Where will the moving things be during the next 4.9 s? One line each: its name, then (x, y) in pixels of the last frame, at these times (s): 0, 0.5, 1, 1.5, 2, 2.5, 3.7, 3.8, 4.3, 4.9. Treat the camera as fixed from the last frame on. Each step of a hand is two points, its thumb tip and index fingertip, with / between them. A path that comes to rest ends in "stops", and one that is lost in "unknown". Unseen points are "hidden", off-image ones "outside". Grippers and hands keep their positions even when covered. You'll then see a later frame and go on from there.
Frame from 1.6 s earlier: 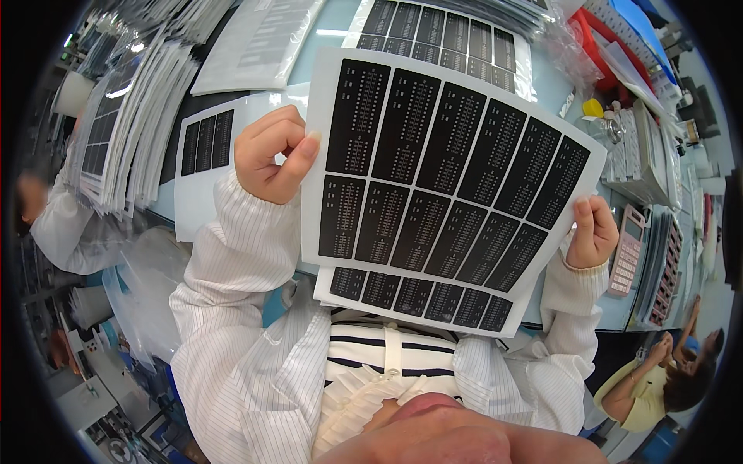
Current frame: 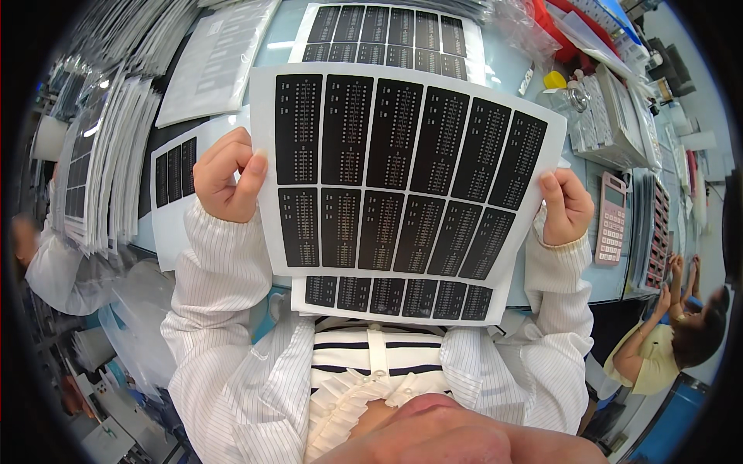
white sheet with twelve black printed panels: (407, 191) (409, 192) (407, 193) (407, 192) (408, 192) (410, 195) (447, 133) (448, 134) (453, 135) (446, 133)
left hand: (262, 154)/(248, 170) (264, 153)/(250, 170) (259, 154)/(243, 173) (260, 155)/(245, 172) (263, 153)/(249, 169) (299, 159)/(287, 176) (293, 171)/(278, 177) (293, 171)/(276, 181) (292, 169)/(276, 177) (288, 163)/(270, 173)
right hand: (547, 178)/(539, 184) (548, 178)/(540, 183) (549, 178)/(540, 183) (549, 179)/(541, 184) (551, 178)/(542, 180) (524, 173)/(519, 175) (570, 172)/(562, 171) (568, 173)/(563, 172) unknown

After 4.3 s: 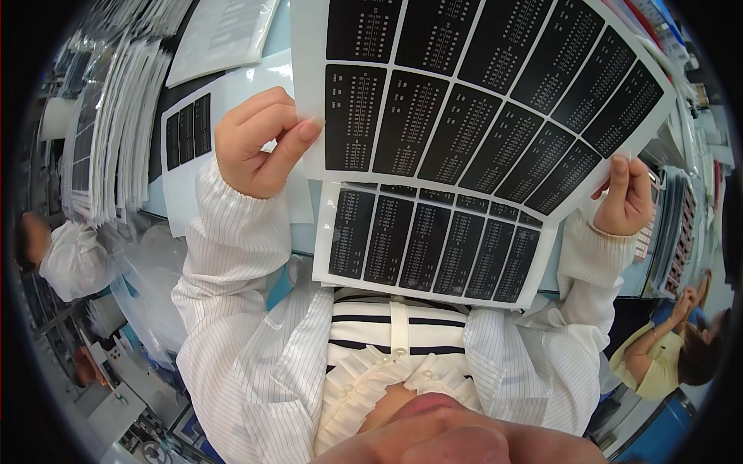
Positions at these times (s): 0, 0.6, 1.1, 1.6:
left hand: (318, 124)/(298, 133) (313, 118)/(292, 128) (308, 115)/(287, 128) (307, 112)/(288, 124)

